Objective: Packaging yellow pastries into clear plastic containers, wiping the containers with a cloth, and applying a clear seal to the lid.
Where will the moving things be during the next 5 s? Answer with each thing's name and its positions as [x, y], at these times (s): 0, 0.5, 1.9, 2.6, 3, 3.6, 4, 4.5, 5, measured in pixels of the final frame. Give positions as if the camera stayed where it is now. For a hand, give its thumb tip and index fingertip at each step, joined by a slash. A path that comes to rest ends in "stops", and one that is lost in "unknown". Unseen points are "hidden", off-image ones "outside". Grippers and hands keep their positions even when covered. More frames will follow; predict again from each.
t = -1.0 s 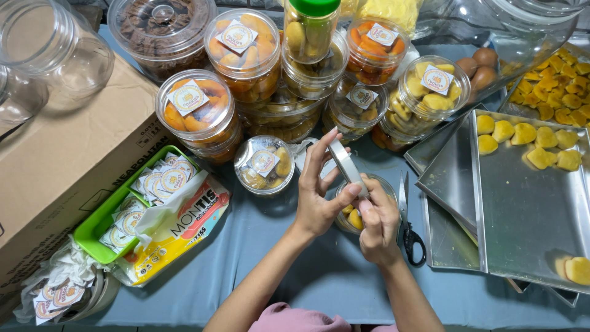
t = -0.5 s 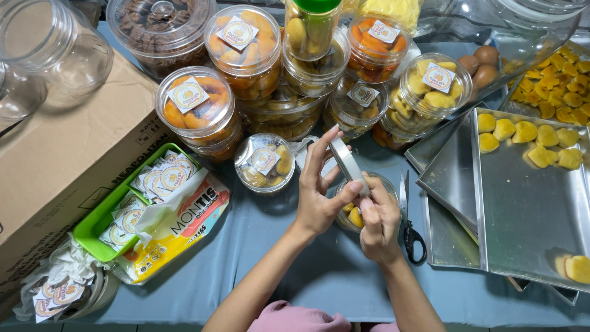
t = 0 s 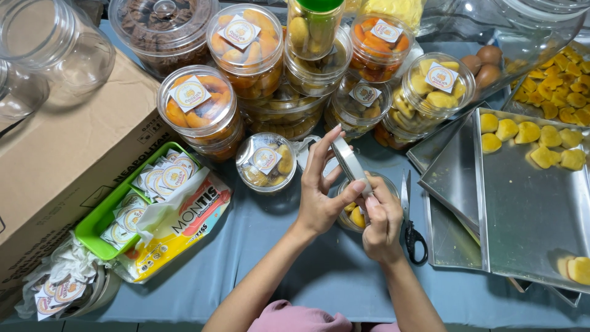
roll of clear tape: [350, 166] [351, 166] [351, 167] [351, 168] [343, 169] [334, 168] [336, 171] [355, 177] [366, 185]
left hand: [366, 187]/[338, 129] [365, 187]/[337, 128] [367, 189]/[339, 128] [366, 189]/[340, 129] [355, 175]/[329, 127] [355, 172]/[325, 122] [356, 174]/[329, 123] [377, 221]/[351, 129] [380, 227]/[367, 142]
right hand: [371, 199]/[350, 189] [373, 200]/[350, 193] [371, 201]/[351, 190] [373, 205]/[351, 191] [376, 198]/[367, 157] [354, 188]/[364, 184] [358, 187]/[368, 183] [374, 201]/[384, 196] [400, 215]/[399, 208]

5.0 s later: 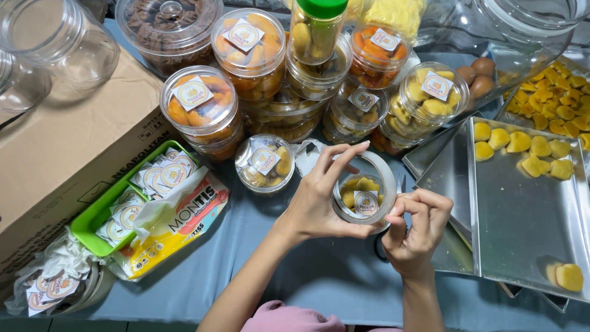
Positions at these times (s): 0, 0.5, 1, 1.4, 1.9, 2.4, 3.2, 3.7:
roll of clear tape: [363, 187] [350, 180] [354, 190] [358, 200] [344, 195] [342, 198] [333, 205] hidden
left hand: [377, 229]/[365, 145] [376, 211]/[355, 142] [378, 224]/[376, 163] [375, 239]/[390, 202] [367, 227]/[365, 174] [362, 222]/[336, 196] [350, 204]/[325, 214] [367, 202]/[361, 204]
right hand: [396, 218]/[395, 211] [386, 232]/[382, 226] [402, 226]/[422, 237] [405, 234]/[426, 248] [416, 237]/[441, 256] [413, 198]/[440, 206] [389, 196]/[414, 195] [386, 198]/[410, 196]

